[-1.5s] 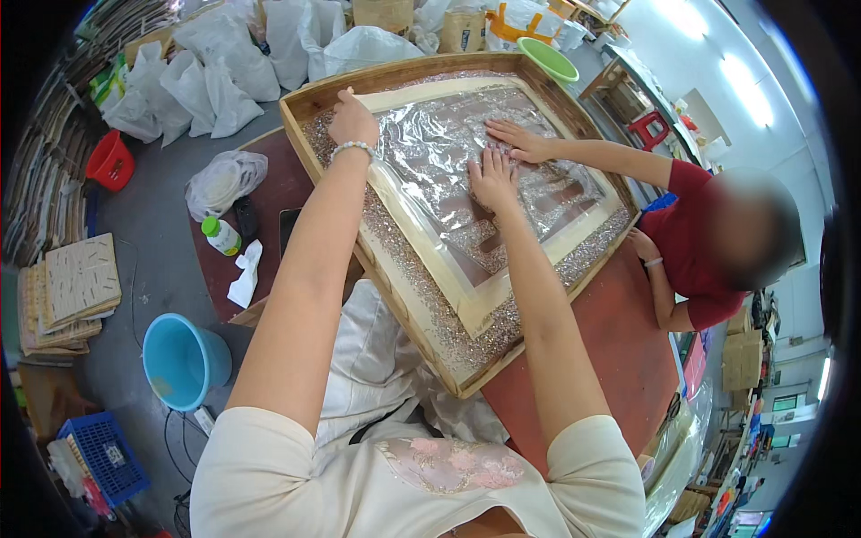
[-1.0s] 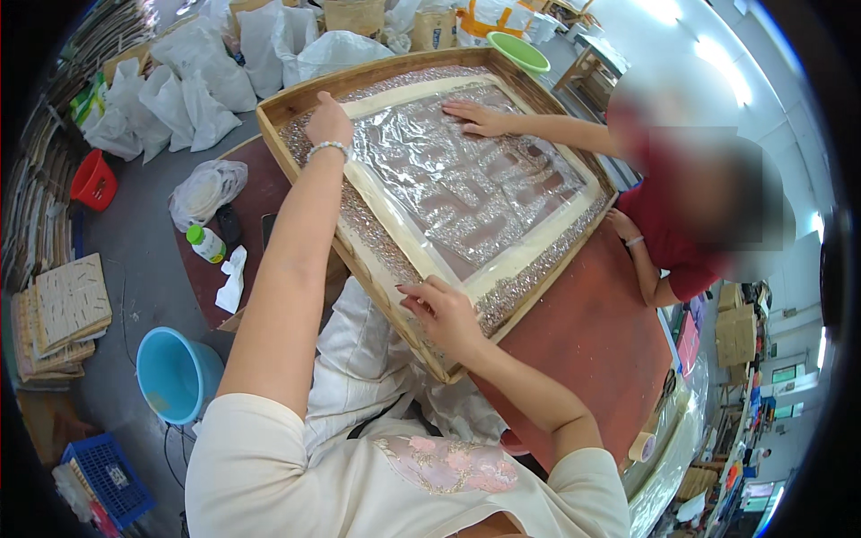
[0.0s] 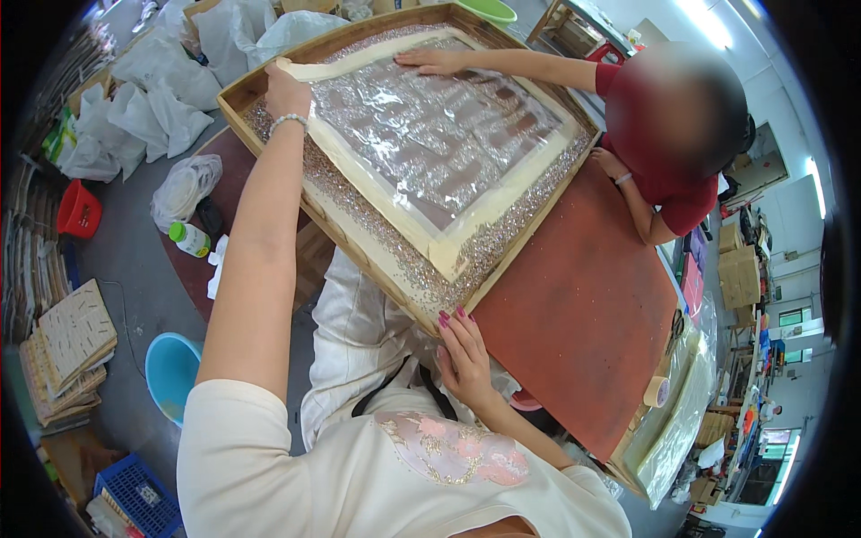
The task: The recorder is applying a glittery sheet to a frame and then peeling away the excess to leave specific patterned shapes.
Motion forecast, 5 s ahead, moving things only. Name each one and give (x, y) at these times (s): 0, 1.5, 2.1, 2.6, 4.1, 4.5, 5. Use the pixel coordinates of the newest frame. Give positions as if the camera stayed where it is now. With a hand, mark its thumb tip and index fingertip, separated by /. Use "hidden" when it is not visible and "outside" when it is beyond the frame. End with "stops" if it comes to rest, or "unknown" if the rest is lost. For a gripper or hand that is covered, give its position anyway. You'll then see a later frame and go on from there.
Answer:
left hand: (301, 75)/(280, 71) (283, 99)/(266, 96) (313, 105)/(295, 97) (304, 93)/(291, 83) (291, 100)/(281, 96) (305, 100)/(287, 91) (298, 97)/(286, 93)
right hand: (443, 348)/(441, 325) (446, 284)/(439, 260) (319, 125)/(325, 101) (358, 90)/(375, 71) (380, 182)/(377, 158) (415, 147)/(423, 122) (460, 127)/(463, 120)

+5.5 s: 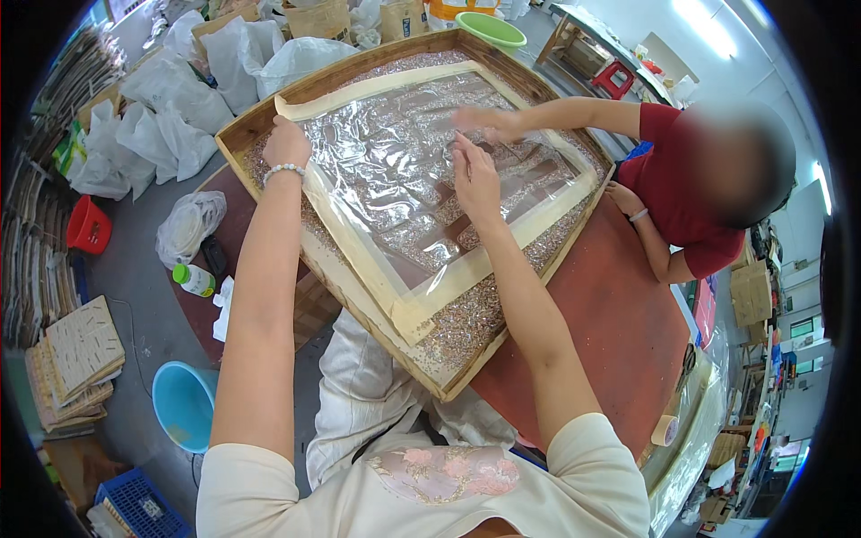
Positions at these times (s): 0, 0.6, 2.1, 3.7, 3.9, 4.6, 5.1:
brown stencil with cream tape border: (428, 175) (434, 176) (519, 212) (625, 128) (693, 149) (783, 341) (791, 382)
clear film with glitter shapes: (428, 175) (434, 176) (519, 212) (625, 128) (693, 149) (783, 341) (791, 382)
left hand: (293, 133)/(282, 128) (308, 128)/(284, 130) (433, 83)/(436, 71) unknown
right hand: (456, 153)/(460, 139) (493, 156)/(519, 132) (466, 408)/(478, 371) (518, 379)/(524, 358) (597, 302)/(600, 286) (592, 217)/(602, 204) (601, 261)/(601, 246)

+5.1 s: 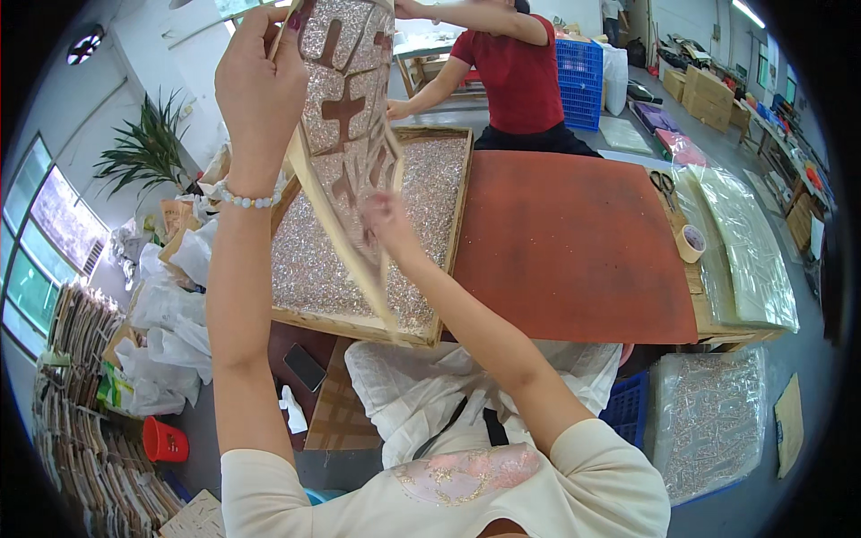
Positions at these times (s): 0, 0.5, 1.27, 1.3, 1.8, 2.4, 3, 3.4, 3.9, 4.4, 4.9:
brown stencil with cream tape border: (344, 128) (357, 125) (358, 107) (356, 110) (426, 107) (479, 71) (580, 185) (593, 220) (626, 212) (598, 199) (577, 201)
clear film with glitter shapes: (344, 128) (357, 125) (358, 107) (356, 110) (426, 107) (479, 71) (580, 185) (593, 220) (626, 212) (598, 199) (577, 201)
left hand: (294, 22)/(292, 15) (302, 22)/(300, 13) (303, 22)/(302, 19) (303, 23)/(302, 19) (399, 19)/(394, 14) (567, 76)/(569, 68) (647, 268)/(652, 262) (654, 304)/(657, 296) (667, 262)/(664, 269) (645, 246)/(642, 250) (632, 241)/(634, 245)
right hand: (388, 192)/(396, 185) (396, 206)/(409, 192) (376, 231)/(380, 217) (366, 243)/(367, 229) (384, 247)/(379, 230) (424, 222)/(408, 222) (514, 274)/(499, 267) (620, 347)/(605, 351) (668, 276)/(668, 284) (653, 260)/(657, 266) (636, 258)/(641, 265)

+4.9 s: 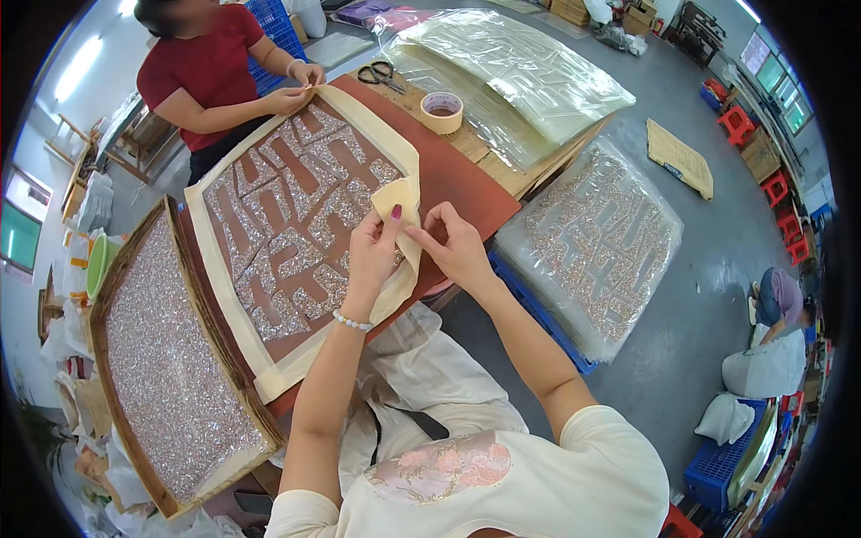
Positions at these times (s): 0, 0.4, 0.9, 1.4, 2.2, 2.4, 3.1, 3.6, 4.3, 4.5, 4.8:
brown stencil with cream tape border: (296, 222) (294, 226) (292, 234) (270, 244) (272, 259) (279, 255) (276, 251) (273, 259) (269, 252) (266, 254) (260, 253)
clear film with glitter shapes: (296, 222) (294, 226) (292, 234) (270, 244) (272, 259) (279, 256) (279, 253) (280, 254) (283, 244) (272, 252) (278, 241)
left hand: (397, 210)/(405, 207) (393, 201)/(390, 210) (391, 220)/(396, 221) (389, 242)/(391, 232) (391, 266)/(393, 255) (384, 248)/(387, 248) (379, 240)/(385, 238) (388, 259)/(390, 253) (341, 253)/(344, 244) (353, 254)/(355, 244) (292, 254)/(296, 247)
right hand: (417, 227)/(430, 225) (410, 230)/(421, 227) (404, 243)/(419, 229) (406, 243)/(410, 242) (422, 258)/(425, 262) (427, 240)/(415, 251) (395, 246)/(406, 230) (411, 255)/(417, 254) (435, 229)/(437, 226) (412, 242)/(403, 228) (404, 263)/(398, 247)

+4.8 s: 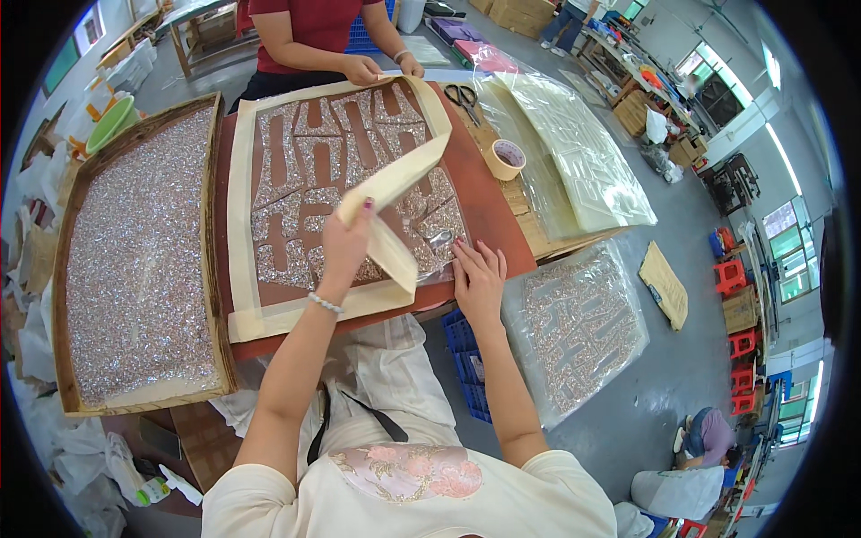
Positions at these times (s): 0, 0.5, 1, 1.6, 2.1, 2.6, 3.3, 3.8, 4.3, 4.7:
brown stencil with cream tape border: (339, 188) (339, 196) (332, 193) (333, 193) (334, 192) (338, 191) (338, 186) (318, 194) (306, 213) (328, 210)
clear film with glitter shapes: (352, 188) (351, 194) (342, 192) (347, 189) (348, 190) (359, 189) (354, 184) (359, 187) (333, 204) (334, 213)
left hand: (372, 205)/(373, 202) (449, 257)/(440, 245) (452, 163)/(425, 156) (421, 165)/(414, 174) (409, 172)/(403, 181) (427, 156)/(415, 156) (432, 170)/(417, 165) (355, 141)/(352, 146) (344, 183)/(381, 186) (388, 249)/(376, 243)
right hand: (457, 262)/(457, 246) (465, 177)/(463, 167) (432, 189)/(433, 179) (437, 180)/(436, 165) (444, 183)/(440, 169) (433, 183)/(435, 165) (441, 179)/(443, 164) (434, 174)/(439, 175) (406, 227)/(408, 220) (396, 237)/(398, 233)

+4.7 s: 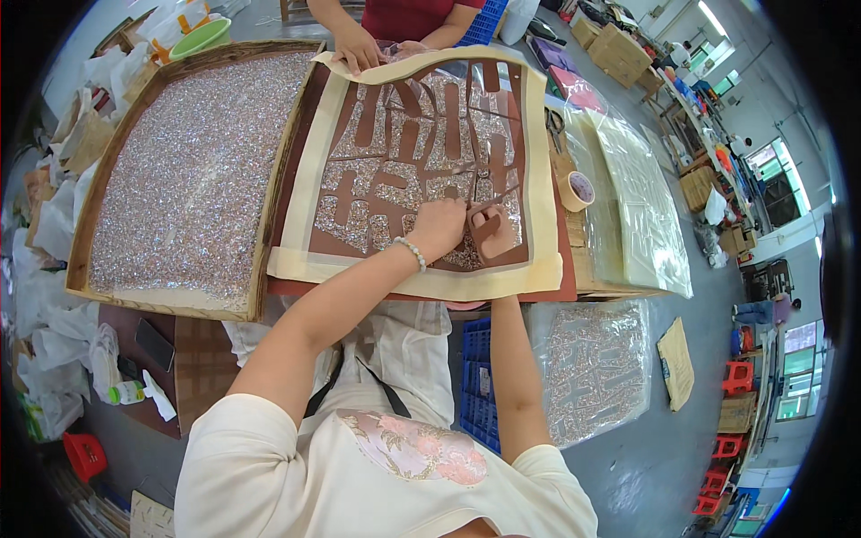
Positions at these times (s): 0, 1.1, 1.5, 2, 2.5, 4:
brown stencil with cream tape border: (420, 168) (382, 163) (386, 155) (411, 159) (405, 152) (259, 159)
clear film with glitter shapes: (424, 172) (420, 176) (416, 175) (408, 169) (414, 176) (403, 163)
left hand: (462, 222)/(453, 213) (381, 149)/(386, 149) (388, 205)/(395, 212) (402, 217)/(392, 209) (371, 172)/(355, 171) (290, 105)/(292, 114)
right hand: (474, 213)/(475, 211) (487, 225)/(489, 222) (467, 236)/(456, 234) (419, 234)/(415, 209) (422, 229)/(428, 214) (408, 187)/(412, 164)

